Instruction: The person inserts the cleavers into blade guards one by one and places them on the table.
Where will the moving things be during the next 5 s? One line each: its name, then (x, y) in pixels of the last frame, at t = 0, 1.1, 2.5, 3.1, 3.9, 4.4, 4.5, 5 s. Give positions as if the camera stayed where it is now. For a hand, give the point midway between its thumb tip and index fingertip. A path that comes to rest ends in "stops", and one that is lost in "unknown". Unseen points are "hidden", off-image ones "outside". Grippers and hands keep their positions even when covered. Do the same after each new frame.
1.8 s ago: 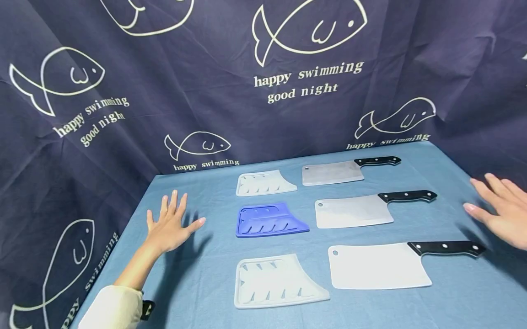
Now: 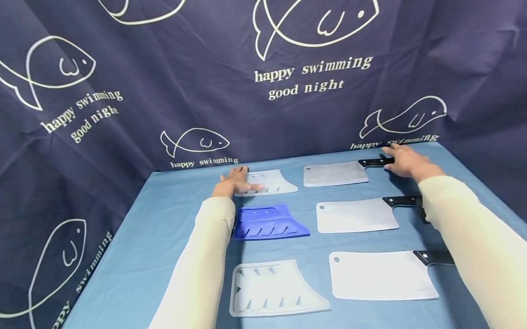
steel cleaver with black handle: (349, 171) (350, 171) (384, 162) (373, 164) (372, 164) (369, 168) (367, 169) (338, 171)
left hand: (259, 176) (269, 183) (259, 181) (264, 179) (264, 179) (266, 180) (267, 180) (285, 179)
right hand: (393, 157) (387, 160) (448, 150) (435, 152) (435, 152) (429, 156) (425, 158) (389, 162)

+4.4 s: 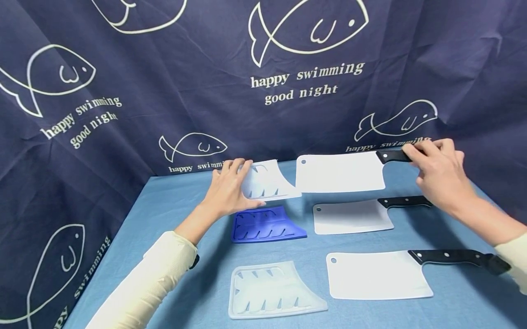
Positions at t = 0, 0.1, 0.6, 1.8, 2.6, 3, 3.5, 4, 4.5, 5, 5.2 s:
steel cleaver with black handle: (362, 169) (360, 170) (333, 172) (313, 172) (307, 174) stops
translucent white blade guard: (264, 183) (265, 184) (267, 181) (282, 178) (284, 180) (286, 181) stops
left hand: (263, 182) (264, 183) (281, 182) (291, 178) (291, 181) stops
right hand: (420, 158) (416, 159) (381, 164) (355, 162) (340, 163) (336, 165) (335, 170) (336, 170) (339, 168) (366, 166) (378, 172)

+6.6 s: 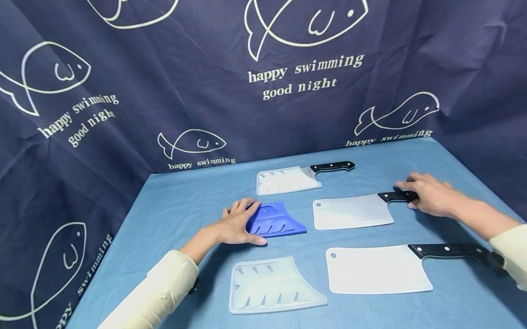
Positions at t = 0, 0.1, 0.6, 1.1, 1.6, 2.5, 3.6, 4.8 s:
steel cleaver with black handle: (369, 208) (369, 208) (370, 209) (371, 209) (372, 195) (375, 185) (375, 187) (352, 193)
blue blade guard: (266, 221) (266, 221) (267, 221) (267, 221) (266, 211) (266, 202) (267, 202) (274, 202)
left hand: (268, 221) (268, 221) (269, 221) (269, 223) (265, 212) (263, 204) (264, 203) (271, 203)
right hand: (407, 195) (407, 195) (406, 196) (410, 197) (419, 183) (428, 176) (427, 177) (405, 181)

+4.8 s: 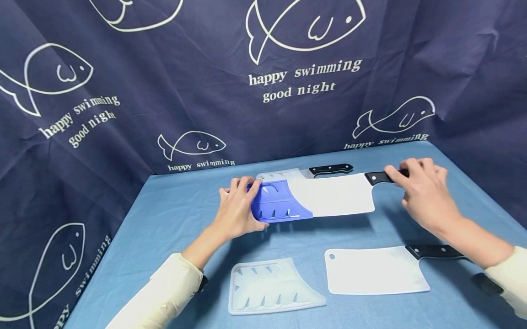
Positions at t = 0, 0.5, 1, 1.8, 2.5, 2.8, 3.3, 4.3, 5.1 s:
steel cleaver with black handle: (352, 191) (342, 194) (341, 192) (323, 194) (318, 192) stops
blue blade guard: (273, 203) (279, 205) (277, 202) (296, 207) (289, 205) stops
left hand: (271, 203) (273, 206) (273, 202) (288, 208) (290, 205) (289, 204) (291, 204) stops
right hand: (402, 182) (388, 186) (389, 181) (371, 182) (361, 183) (360, 182) (361, 184) (358, 190) (360, 186)

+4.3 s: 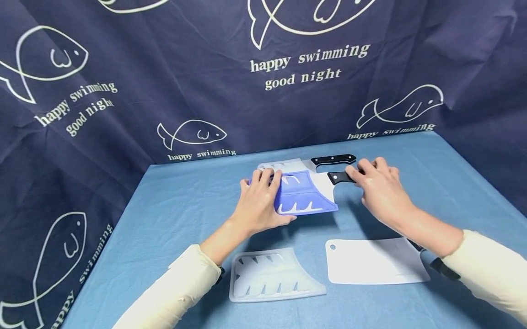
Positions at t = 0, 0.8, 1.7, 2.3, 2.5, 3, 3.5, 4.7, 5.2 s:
steel cleaver with black handle: (320, 185) (322, 184) (324, 193) (324, 200) stops
blue blade guard: (291, 195) (292, 193) (298, 202) (300, 209) stops
left hand: (293, 195) (295, 194) (301, 205) (303, 210) (304, 210) (304, 209) (301, 209) (276, 241) (275, 266)
right hand: (362, 182) (364, 178) (359, 186) (355, 194) (355, 194) (355, 194) (358, 191) (404, 217) (416, 233)

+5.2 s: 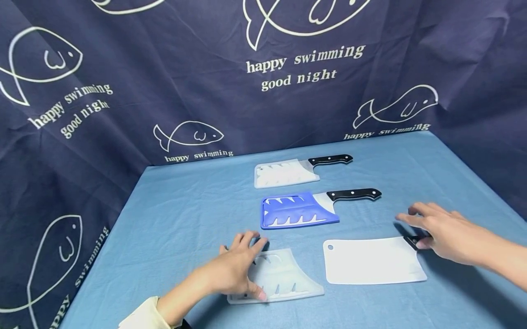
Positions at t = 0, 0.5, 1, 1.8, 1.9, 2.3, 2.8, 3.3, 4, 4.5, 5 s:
steel cleaver with black handle: (392, 258) (392, 258) (392, 257) (391, 233) (391, 228) (393, 218) (390, 221) (381, 232) (390, 216) (388, 216) (386, 217)
translucent white blade guard: (268, 277) (268, 277) (269, 276) (270, 260) (270, 253) (268, 237) (267, 236) (265, 231) stops
left hand: (272, 266) (272, 280) (272, 278) (268, 260) (267, 253) (263, 237) (263, 236) (262, 231) stops
right hand: (412, 233) (422, 246) (423, 244) (437, 223) (438, 219) (446, 211) (444, 213) (436, 217) (447, 209) (444, 210) (442, 213)

